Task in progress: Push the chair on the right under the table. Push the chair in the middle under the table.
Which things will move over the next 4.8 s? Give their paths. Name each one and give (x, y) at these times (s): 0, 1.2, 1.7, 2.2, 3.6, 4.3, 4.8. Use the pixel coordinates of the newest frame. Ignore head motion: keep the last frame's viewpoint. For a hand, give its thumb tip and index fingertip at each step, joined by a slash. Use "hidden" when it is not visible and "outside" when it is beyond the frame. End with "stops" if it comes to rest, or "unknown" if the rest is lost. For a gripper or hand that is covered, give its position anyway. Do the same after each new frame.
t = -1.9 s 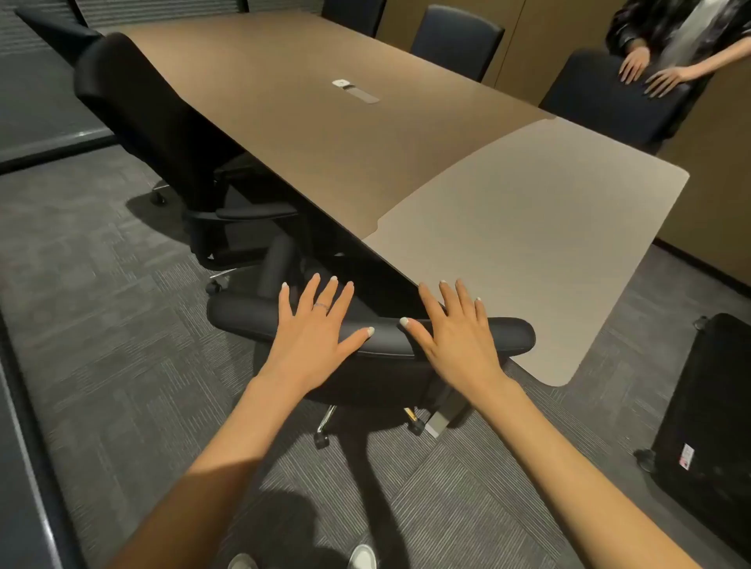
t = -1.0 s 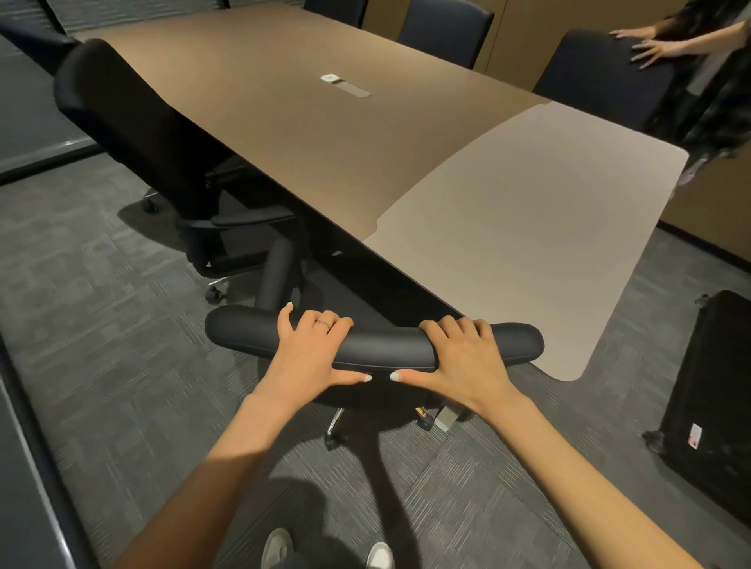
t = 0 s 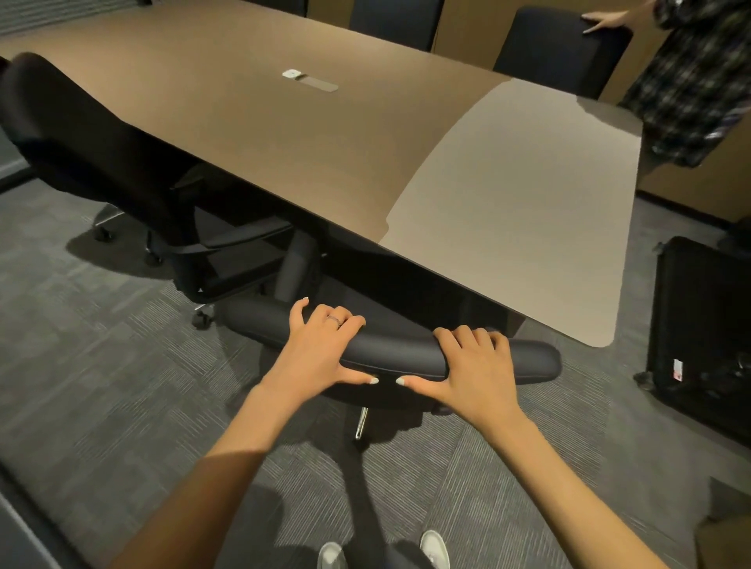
black office chair: (385, 364) (368, 337) (382, 321) (390, 309) (398, 309) (414, 287) (414, 287)
left hand: (370, 380)/(356, 326) (328, 318)/(326, 274) (339, 279)/(340, 244) (346, 251)/(351, 220) (319, 182)/(327, 180) (74, 90)/(82, 71) outside
right hand: (403, 367)/(441, 344) (352, 314)/(401, 302) (362, 277)/(406, 274) (365, 250)/(409, 253) (372, 198)/(394, 206) (145, 96)/(170, 71) (4, 64)/(36, 40)

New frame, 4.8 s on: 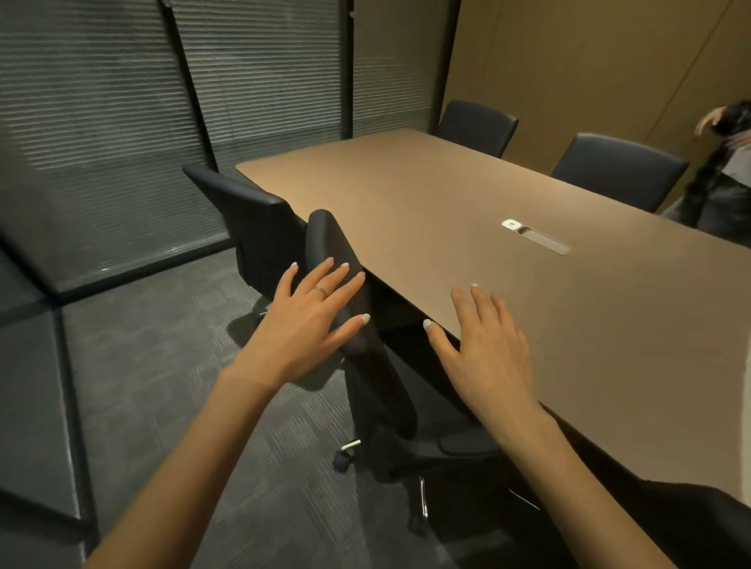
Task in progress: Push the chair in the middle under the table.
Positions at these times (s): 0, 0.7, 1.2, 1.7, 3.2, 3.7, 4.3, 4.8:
black office chair: (366, 352) (366, 352) (366, 352) (366, 352) (372, 358) (383, 383) (398, 373) (421, 357)
left hand: (364, 315)/(363, 267) (318, 274)/(327, 246) (345, 249)/(357, 233) (354, 256)/(368, 243) (318, 283)/(340, 272) (320, 302)/(342, 283) (350, 294)/(358, 276) (382, 279)/(384, 264)
right hand: (429, 320)/(455, 283) (357, 284)/(384, 265) (369, 263)/(393, 252) (372, 276)/(399, 268) (356, 306)/(375, 325) (384, 329)/(398, 339) (410, 312)/(419, 320) (446, 294)/(450, 302)

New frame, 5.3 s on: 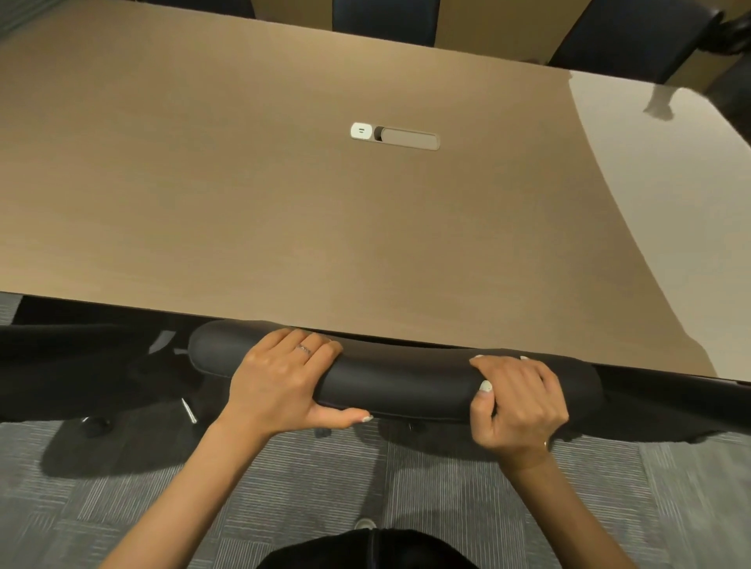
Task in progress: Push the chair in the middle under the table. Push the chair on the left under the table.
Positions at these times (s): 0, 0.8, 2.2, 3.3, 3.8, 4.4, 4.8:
black office chair: (397, 385) (405, 379) (361, 377) stops
black office chair: (70, 373) (70, 373) (70, 373) (25, 370) (49, 371) (57, 372) (35, 380)
left hand: (371, 401)/(332, 348) (368, 404)/(334, 352) outside outside outside outside outside
right hand: (488, 374)/(476, 359) (483, 374)/(475, 364) outside outside outside outside outside

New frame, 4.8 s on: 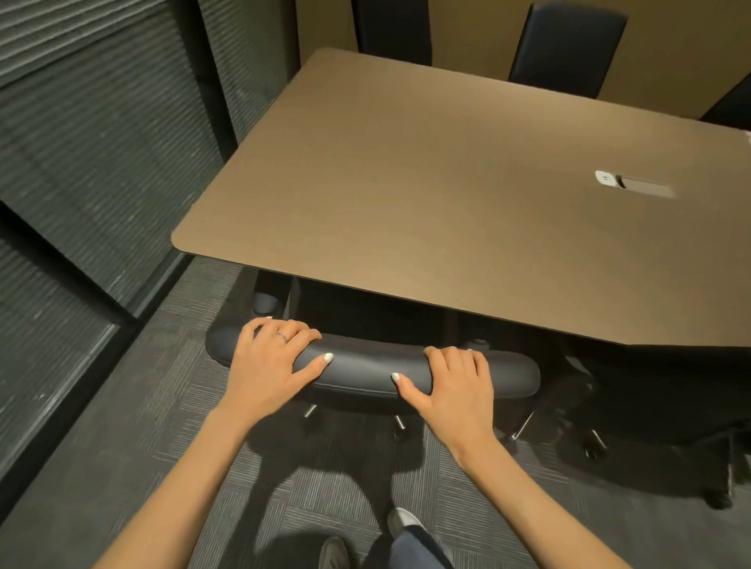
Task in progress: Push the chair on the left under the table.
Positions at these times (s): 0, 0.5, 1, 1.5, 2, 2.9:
black office chair: (370, 375) (367, 370) (367, 341) (370, 340) (372, 338) (367, 341)
left hand: (326, 349)/(315, 339) (314, 324)/(306, 320) (316, 278)/(308, 282) (311, 261)/(305, 268) (308, 260)/(303, 268) (302, 262)/(301, 269)
right hand: (402, 365)/(432, 360) (391, 349)/(422, 344) (386, 299)/(417, 304) (381, 289)/(412, 293) (381, 287)/(411, 293) (389, 286)/(409, 291)

